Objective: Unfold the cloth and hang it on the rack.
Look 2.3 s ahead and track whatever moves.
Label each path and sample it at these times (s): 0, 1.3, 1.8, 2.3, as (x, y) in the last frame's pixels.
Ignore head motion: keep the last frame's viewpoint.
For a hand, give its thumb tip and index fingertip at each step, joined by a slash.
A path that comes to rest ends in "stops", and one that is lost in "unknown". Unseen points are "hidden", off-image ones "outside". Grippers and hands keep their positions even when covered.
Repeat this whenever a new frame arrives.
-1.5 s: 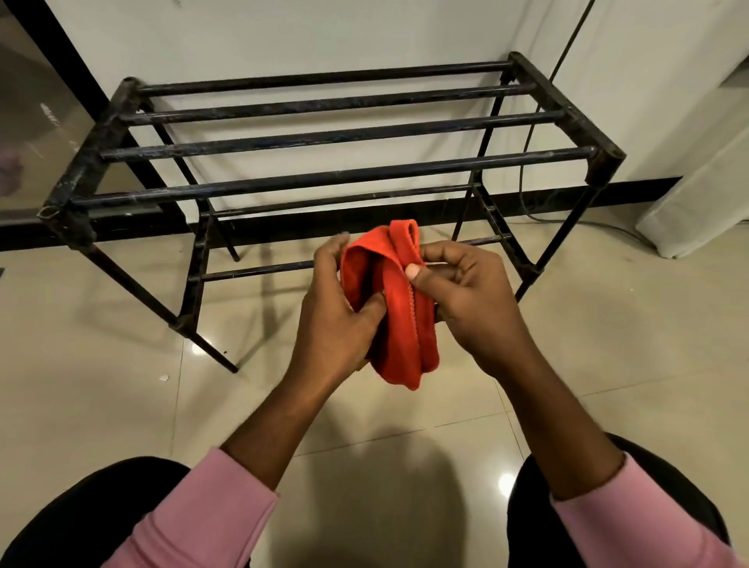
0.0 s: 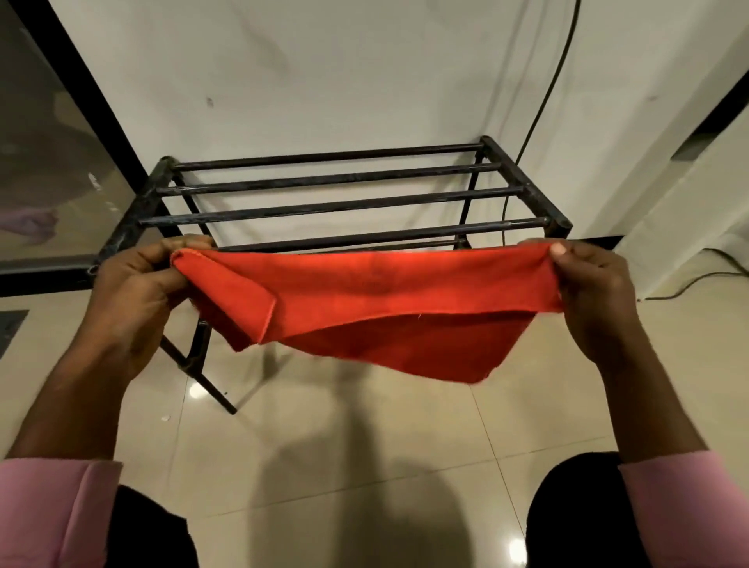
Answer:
red cloth: (372, 302) (337, 286) (339, 290) (333, 271)
left hand: (194, 266)/(209, 248) (191, 239)/(181, 222) (173, 260)/(138, 224) (166, 225)/(154, 193)
right hand: (549, 250)/(528, 253) (492, 241)/(495, 241) (482, 227)/(479, 245) (484, 214)/(502, 208)

